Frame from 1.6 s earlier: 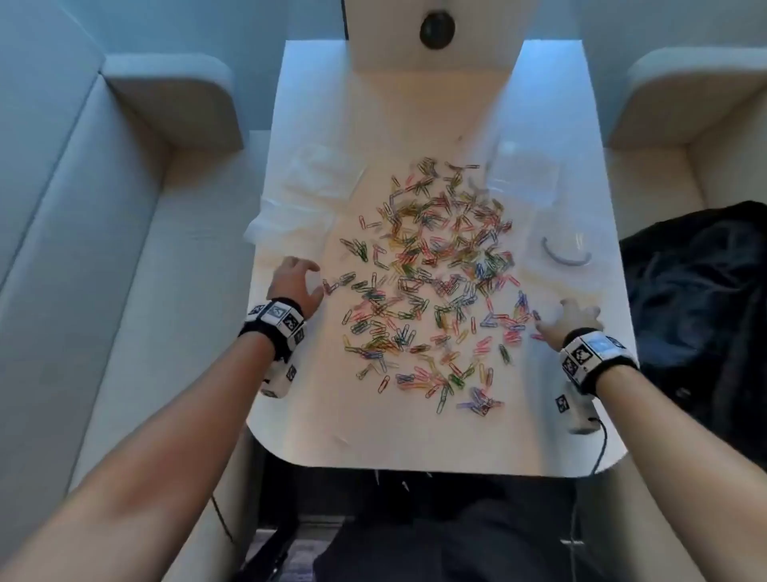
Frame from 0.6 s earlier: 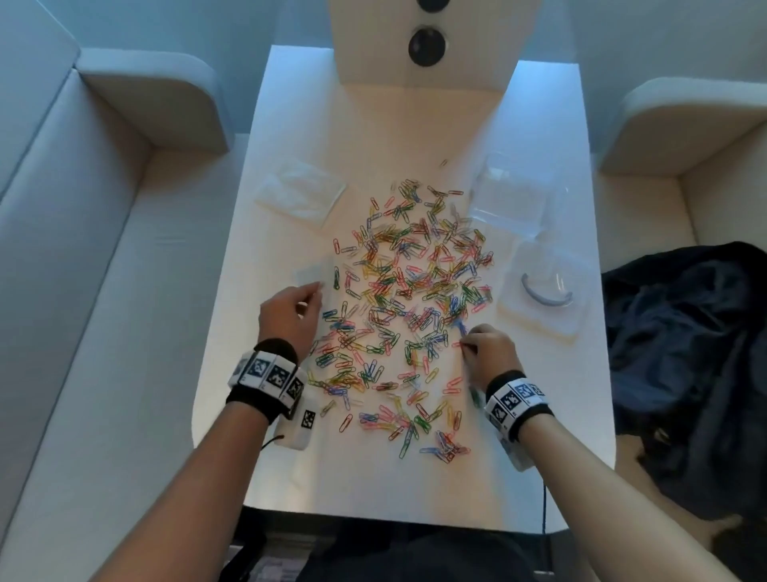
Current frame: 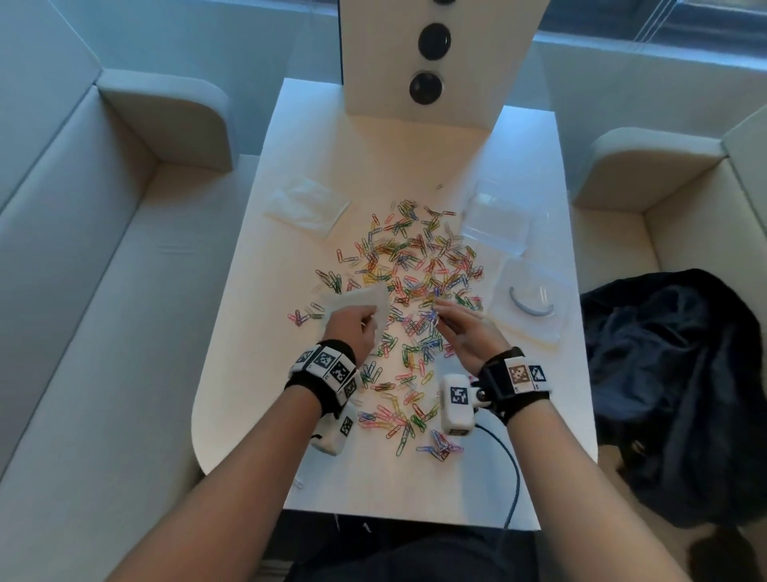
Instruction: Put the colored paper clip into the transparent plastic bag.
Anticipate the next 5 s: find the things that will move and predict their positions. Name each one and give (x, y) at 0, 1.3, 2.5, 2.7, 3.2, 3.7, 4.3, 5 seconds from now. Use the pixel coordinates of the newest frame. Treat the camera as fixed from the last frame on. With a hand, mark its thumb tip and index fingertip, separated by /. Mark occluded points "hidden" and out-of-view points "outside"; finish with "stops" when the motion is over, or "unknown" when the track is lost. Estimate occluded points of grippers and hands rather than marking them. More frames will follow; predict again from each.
small transparent plastic bag: (360, 305) (362, 269) (326, 368) (332, 365) (348, 361) (325, 365) (261, 363) (289, 363)
left hand: (375, 321)/(374, 309) (347, 273)/(353, 258) (335, 384)/(342, 369) (350, 381)/(356, 366) (349, 363)/(359, 351) (311, 365)/(319, 348) (252, 364)/(261, 346) (308, 371)/(316, 352)
right hand: (442, 310)/(438, 303) (431, 319)/(424, 310) (430, 377)/(426, 366) (389, 367)/(383, 357) (363, 374)/(355, 367) (350, 349)/(343, 344) (331, 473)/(303, 444) (378, 374)/(373, 373)

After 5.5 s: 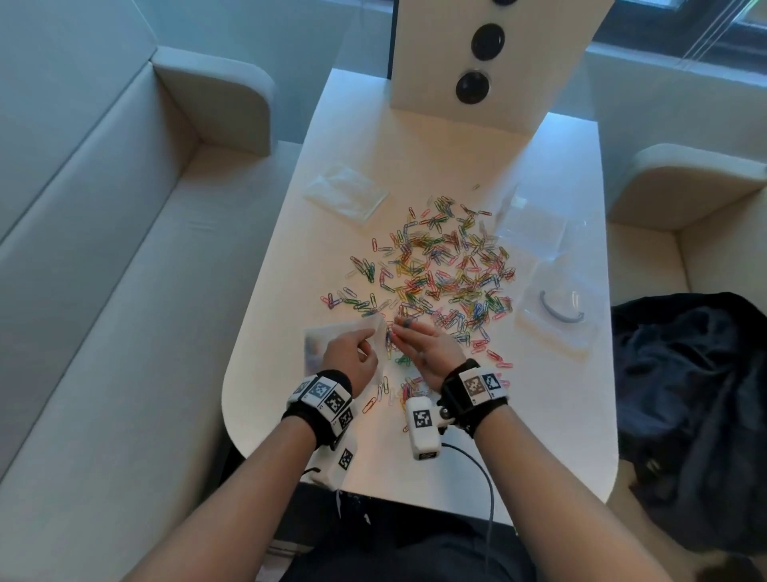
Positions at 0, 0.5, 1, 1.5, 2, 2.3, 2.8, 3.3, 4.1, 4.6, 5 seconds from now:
small transparent plastic bag: (345, 338) (363, 329) (348, 339) (355, 348) (369, 350) (362, 353) (378, 347) (359, 349) (370, 345) (373, 338) (357, 330)
left hand: (374, 349)/(375, 328) (378, 340)/(380, 317) (368, 350)/(372, 338) (376, 363)/(378, 348) (391, 363)/(393, 349) (387, 364)/(394, 349) (382, 355)/(387, 338) (353, 359)/(355, 340) (390, 357)/(395, 340) (390, 352)/(395, 336) (348, 337)/(349, 317)
right hand: (398, 332)/(395, 324) (387, 340)/(380, 343) (462, 410)/(501, 359) (458, 378)/(456, 377) (440, 346)/(434, 339) (395, 358)/(396, 354) (438, 361)/(441, 342) (402, 411)/(417, 367) (409, 349)/(405, 343) (405, 344)/(395, 349) (414, 388)/(430, 353)

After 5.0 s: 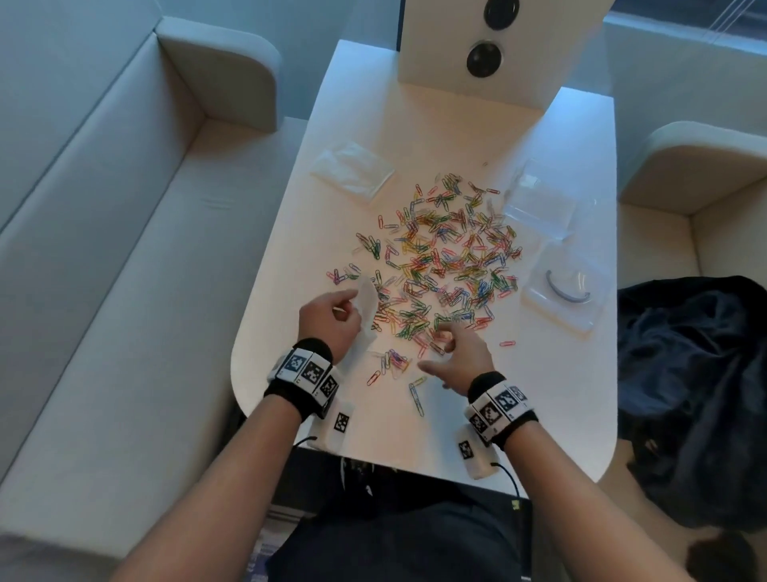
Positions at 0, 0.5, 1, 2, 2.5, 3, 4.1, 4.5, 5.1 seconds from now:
small transparent plastic bag: (363, 302) (320, 316) (320, 320) (362, 305) (339, 293) (304, 291) (339, 299) (344, 306) (306, 308)
left hand: (354, 309)/(355, 290) (303, 310)/(306, 291) (306, 320)/(308, 301) (375, 312)/(377, 297) (330, 292)/(329, 272) (296, 286)/(291, 270) (358, 306)/(355, 288) (353, 307)/(353, 291) (298, 309)/(296, 290)
right hand: (418, 360)/(435, 328) (364, 389)/(395, 339) (392, 347)/(394, 346) (387, 316)/(381, 309) (371, 257)/(363, 249) (345, 328)/(335, 279) (374, 295)/(368, 291) (362, 306)/(357, 308) (345, 309)/(326, 293)

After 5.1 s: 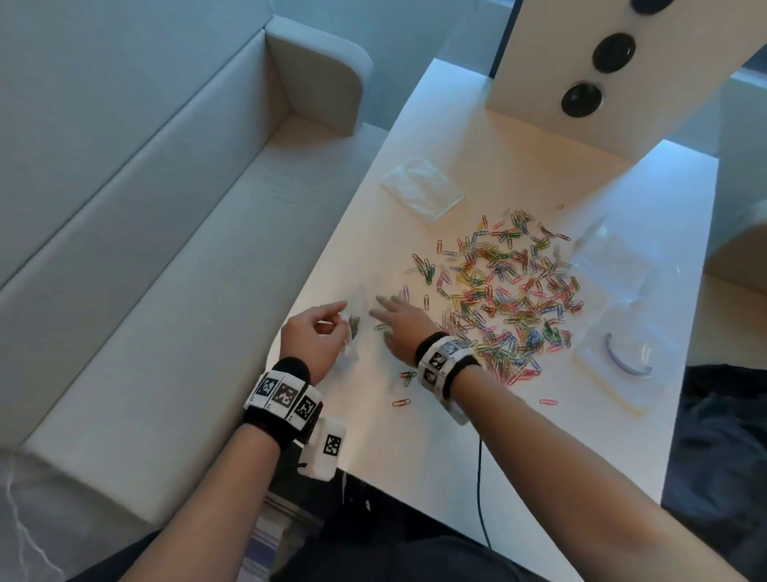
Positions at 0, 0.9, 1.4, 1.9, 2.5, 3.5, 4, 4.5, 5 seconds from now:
small transparent plastic bag: (352, 324) (395, 345) (422, 332) (401, 332) (376, 328) (420, 343) (434, 345) (440, 340) (434, 345)
left hand: (344, 323)/(346, 304) (391, 339)/(394, 319) (427, 340)/(431, 322) (404, 329)/(406, 309) (371, 318)/(374, 298) (417, 339)/(420, 319) (445, 354)/(447, 337) (431, 348)/(432, 326) (426, 351)/(429, 330)
right hand: (388, 330)/(372, 309) (461, 339)/(461, 331) (437, 332)/(434, 331) (435, 317)/(425, 315) (434, 385)/(419, 353) (497, 332)/(497, 331) (457, 352)/(451, 346) (501, 415)/(555, 388) (502, 363)/(507, 357)

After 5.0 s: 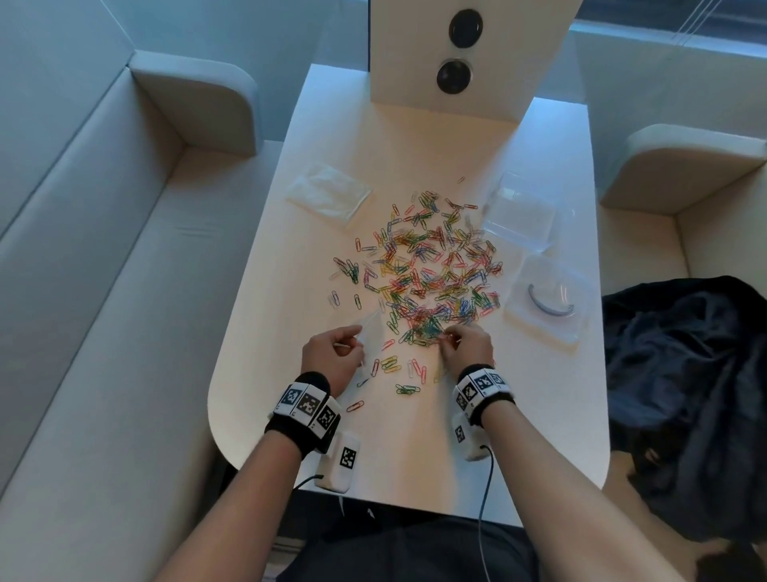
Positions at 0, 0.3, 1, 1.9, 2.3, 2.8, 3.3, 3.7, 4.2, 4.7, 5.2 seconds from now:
small transparent plastic bag: (367, 342) (372, 342) (371, 343) (345, 345) (354, 338) (378, 332) (384, 336) (371, 335) stops
left hand: (360, 350)/(359, 328) (368, 347)/(368, 328) (377, 346)/(377, 330) (336, 348)/(335, 328) (349, 345)/(350, 325) (375, 339)/(375, 321) (391, 345)/(399, 328) (363, 336)/(364, 316) (358, 341)/(362, 322) (369, 341)/(369, 320) (370, 339)/(376, 322)
right hand: (440, 340)/(444, 333) (451, 339)/(450, 334) (388, 342)/(385, 334) (407, 369)/(394, 333) (433, 327)/(423, 325) (424, 312)/(417, 303) (399, 342)/(390, 341) (447, 371)/(480, 332) (425, 343)/(437, 323) (448, 326)/(445, 320) (382, 341)/(375, 335)

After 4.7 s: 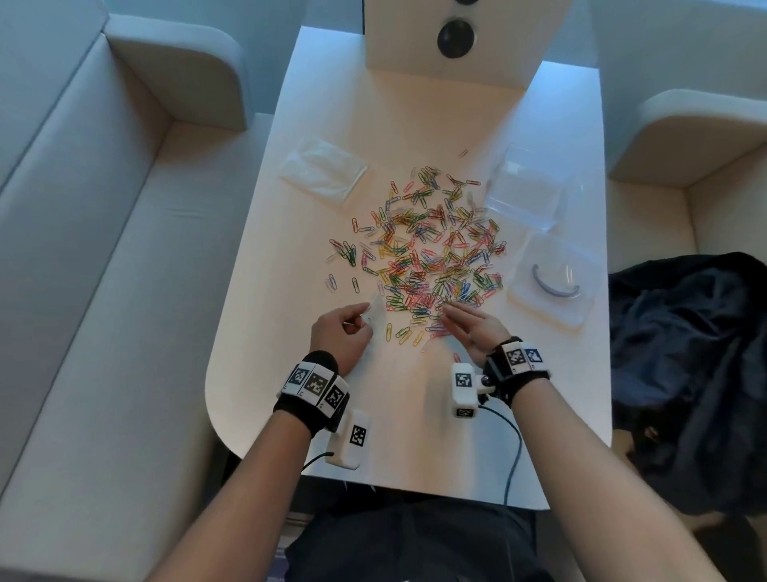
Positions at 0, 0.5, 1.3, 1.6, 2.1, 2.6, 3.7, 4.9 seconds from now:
small transparent plastic bag: (373, 319) (370, 322) (334, 319) (328, 323) (355, 321) (383, 317) (366, 318) (398, 298)
left hand: (367, 326)/(367, 304) (368, 325)/(374, 308) (326, 314)/(324, 292) (319, 318)/(316, 296) (348, 326)/(347, 305) (385, 321)/(384, 300) (358, 320)/(360, 298) (403, 300)/(406, 282)
right hand: (449, 310)/(446, 304) (380, 327)/(374, 320) (391, 324)/(381, 303) (389, 356)/(374, 318) (426, 309)/(424, 306) (396, 313)/(390, 307) (411, 320)/(423, 292) (409, 303)/(403, 294)

